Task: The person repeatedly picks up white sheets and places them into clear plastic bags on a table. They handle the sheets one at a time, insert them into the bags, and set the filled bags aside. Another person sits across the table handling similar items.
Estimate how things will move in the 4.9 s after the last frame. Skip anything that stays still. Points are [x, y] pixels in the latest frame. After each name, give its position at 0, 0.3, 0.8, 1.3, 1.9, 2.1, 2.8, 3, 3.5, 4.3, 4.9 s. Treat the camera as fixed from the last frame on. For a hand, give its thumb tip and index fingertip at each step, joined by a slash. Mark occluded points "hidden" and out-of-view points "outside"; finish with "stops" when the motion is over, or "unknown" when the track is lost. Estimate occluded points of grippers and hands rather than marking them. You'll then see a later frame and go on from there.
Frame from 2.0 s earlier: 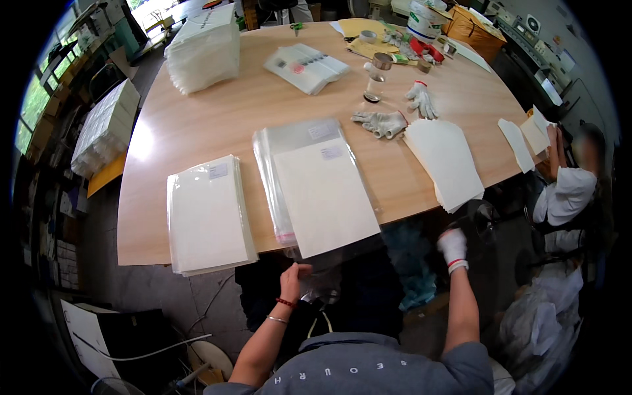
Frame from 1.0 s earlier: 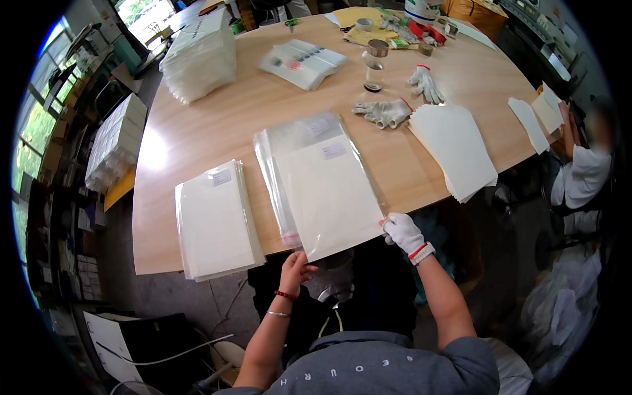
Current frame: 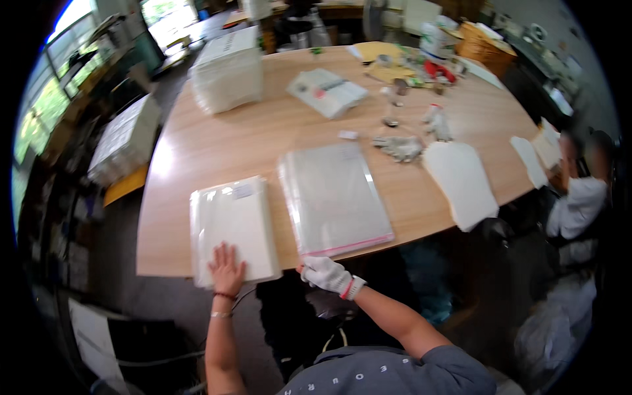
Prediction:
white sheet: [461, 182] [461, 182] [462, 181] [456, 198] [383, 251] [385, 253] [374, 257] [354, 221] [349, 215] [348, 217] [343, 218]
clear plastic bag: [334, 197] [334, 197] [334, 197] [337, 200] [329, 194] [330, 194] [351, 229] [352, 221] [349, 217] [348, 219] [343, 218]
left hand: [243, 265]/[230, 247] [263, 233]/[254, 213] [310, 213]/[310, 196] [318, 207]/[318, 206] [307, 221]/[301, 218] [313, 231]/[313, 231] [365, 271]/[367, 267] [364, 277]/[365, 270] [328, 282]/[336, 278] [309, 284]/[307, 273] [314, 270]/[308, 274]
right hand: [306, 269]/[307, 272] [448, 230]/[452, 225] [480, 218]/[479, 223] [486, 228]/[482, 226] [425, 279]/[420, 276] [425, 283]/[421, 279] [405, 293]/[401, 292] [381, 266]/[377, 265] [350, 283]/[351, 282] [432, 282]/[432, 278] [391, 247]/[397, 250]

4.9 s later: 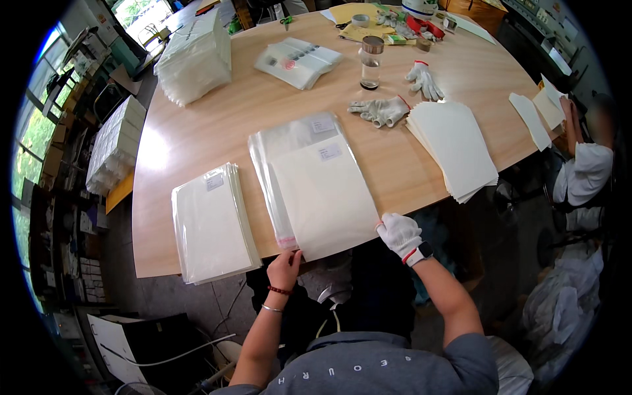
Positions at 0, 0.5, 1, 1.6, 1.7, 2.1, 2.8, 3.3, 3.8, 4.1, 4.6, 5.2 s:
white sheet: [324, 196] [300, 212] [212, 222] stops
clear plastic bag: [324, 196] [300, 212] [212, 222] stops
white sheet: [454, 148] [454, 148] [454, 148] [454, 148] [455, 145] [460, 145] [370, 257] [370, 244] [336, 206] [330, 191] stops
clear plastic bag: hidden [311, 177] [311, 177] [311, 177] [311, 177] [311, 177] [309, 175] [310, 179] [337, 205] [332, 193] stops
left hand: [298, 253]/[293, 258] [271, 267]/[270, 265] [209, 260]/[195, 244] [219, 253]/[202, 236] [221, 251]/[207, 235] [300, 227]/[305, 211] [295, 208]/[296, 199] [317, 225]/[321, 223] [354, 256]/[356, 250] [332, 260]/[330, 250] [308, 264]/[319, 264] [305, 264]/[317, 262]
right hand: [379, 224]/[386, 226] [354, 241]/[352, 244] [251, 256]/[260, 255] [454, 199]/[459, 193] [458, 198]/[463, 192] [492, 169]/[489, 178] [427, 278]/[418, 271] [412, 281]/[404, 282] [369, 252]/[363, 251] [364, 246]/[358, 247] [311, 275]/[313, 271] [308, 270]/[311, 266]

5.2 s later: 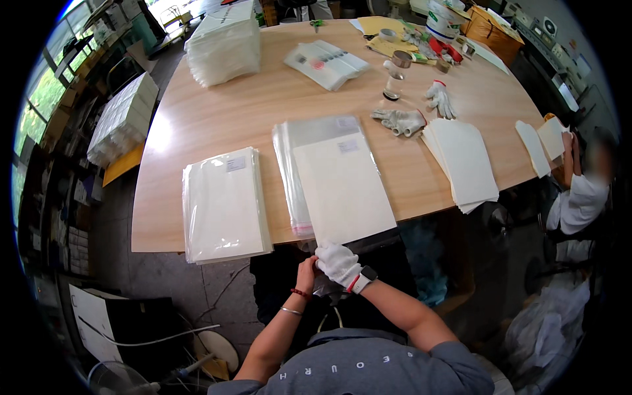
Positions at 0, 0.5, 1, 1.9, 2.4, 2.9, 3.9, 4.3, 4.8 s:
white sheet: [344, 190] [342, 190] [340, 194] [243, 195] [227, 203] stops
clear plastic bag: [344, 192] [342, 192] [340, 194] [243, 195] [227, 203] stops
white sheet: [462, 161] [462, 161] [462, 161] [462, 161] [462, 161] [464, 159] [379, 252] [380, 236] [368, 231]
clear plastic bag: hidden hidden hidden [332, 172] [332, 172] [332, 172] [332, 168] [328, 170] [347, 197]
left hand: [312, 256]/[323, 256] [298, 255]/[310, 257] [314, 250]/[309, 248] [210, 253]/[209, 250] [230, 233]/[218, 217] [246, 227]/[240, 211] [313, 196]/[314, 192] [314, 203]/[315, 208] [364, 243]/[367, 238]
right hand: [316, 262]/[319, 258] [439, 254]/[440, 256] [392, 229]/[394, 229] [294, 236]/[294, 239] [316, 243]/[316, 245] [460, 206]/[465, 200] [432, 272]/[423, 274] [418, 275]/[411, 275] [399, 273]/[394, 273]

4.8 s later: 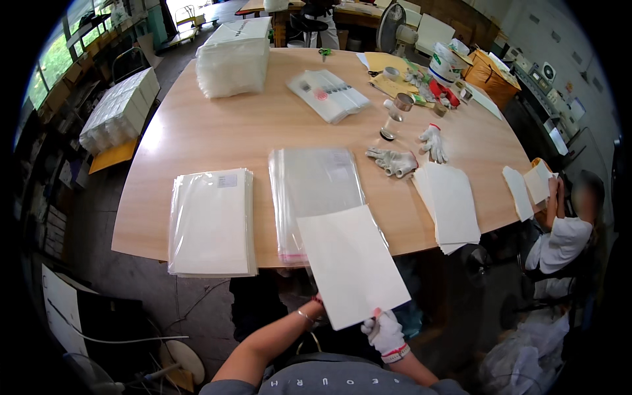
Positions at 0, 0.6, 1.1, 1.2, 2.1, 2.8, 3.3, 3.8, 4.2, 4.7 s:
white sheet: [353, 265] [334, 220] [332, 223] [332, 223] [330, 224] [245, 219] [215, 220] stops
clear plastic bag: [334, 229] [334, 222] [331, 224] [332, 224] [329, 224] [245, 219] [215, 220] stops
white sheet: [448, 204] [448, 204] [448, 204] [448, 204] [448, 204] [448, 204] [448, 204] [450, 204] [452, 204] [368, 288]
left hand: [345, 275]/[348, 271] [303, 281]/[309, 277] [294, 281]/[305, 282] [292, 279]/[305, 282] [293, 269]/[285, 273] [206, 269]/[204, 265] [217, 250]/[208, 230] [226, 249]/[216, 227] [305, 246]/[311, 234] [303, 224]/[304, 222]
right hand: [379, 306]/[374, 306] [341, 285]/[339, 286] [339, 278]/[338, 277] [424, 251]/[421, 251] [372, 259]/[377, 261] [294, 262]/[292, 264] [286, 269]/[289, 270] [440, 243]/[447, 239] [476, 229]/[472, 234] [424, 301]/[416, 295]

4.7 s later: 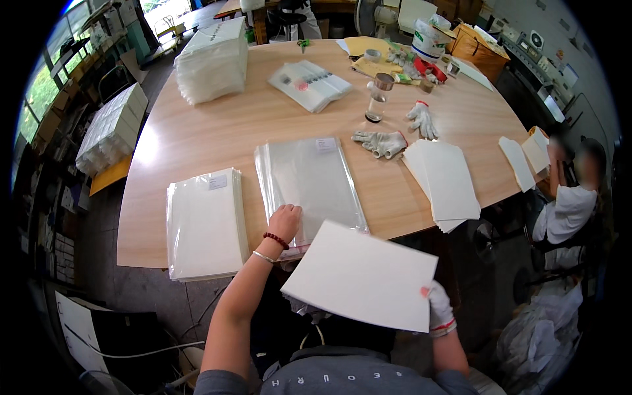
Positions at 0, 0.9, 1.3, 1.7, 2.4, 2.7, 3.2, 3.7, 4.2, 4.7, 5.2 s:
white sheet: [363, 276] [354, 260] [324, 209] [323, 210] [323, 213] [322, 213] [320, 214] [272, 222] [208, 222] stops
clear plastic bag: [311, 192] [315, 201] [325, 212] [324, 212] [323, 215] [322, 213] [319, 215] [272, 222] [208, 222] stops
left hand: [295, 217]/[297, 214] [344, 244]/[343, 238] [337, 271]/[338, 266] [300, 276]/[309, 273] [285, 277]/[295, 279] [295, 279]/[295, 271] [284, 264]/[281, 269] [239, 274]/[237, 272] [201, 257]/[190, 238] [205, 254]/[190, 236] [294, 236]/[300, 223]
right hand: [425, 284]/[416, 279] [395, 297]/[389, 294] [357, 254]/[353, 252] [325, 277]/[327, 276] [431, 270]/[433, 272] [378, 259]/[379, 251] [367, 242]/[375, 246] [322, 255]/[319, 257] [252, 264]/[258, 263] [436, 221]/[442, 215] [473, 206]/[469, 211]

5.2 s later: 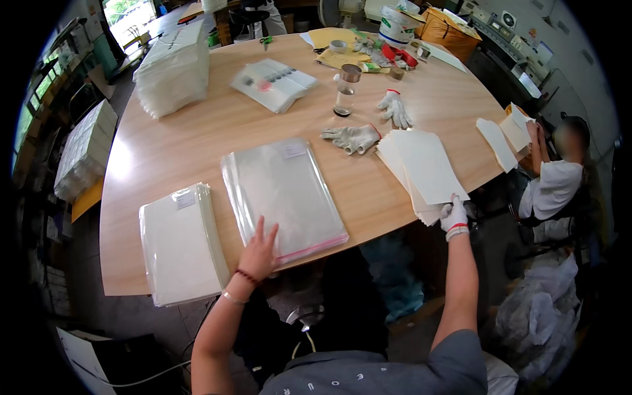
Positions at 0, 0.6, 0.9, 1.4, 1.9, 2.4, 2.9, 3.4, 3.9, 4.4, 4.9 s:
white sheet: [429, 168] [343, 292] [342, 275] [344, 271] [305, 223] [298, 220] [299, 222] [298, 222] [297, 222] [234, 240] [179, 246]
clear plastic bag: [285, 201] [284, 199] [280, 203] [282, 207] [306, 224] [298, 222] [299, 224] [298, 222] [297, 222] [234, 240] [178, 246]
left hand: [271, 248]/[275, 233] [269, 230]/[270, 228] [263, 236]/[263, 235] [298, 254]/[297, 248] [326, 277]/[326, 271] [286, 286]/[293, 282] [276, 286]/[291, 286] [279, 292]/[277, 282] [267, 276]/[266, 283] [210, 293]/[209, 290] [181, 273]/[167, 256]
right hand: [455, 194]/[452, 199] [406, 297]/[395, 291] [389, 302]/[386, 296] [391, 301]/[385, 297] [341, 268]/[338, 268] [310, 288]/[310, 286] [420, 228]/[416, 234] [362, 262]/[363, 252] [351, 246]/[358, 248] [294, 268]/[291, 268] [238, 283]/[243, 284]

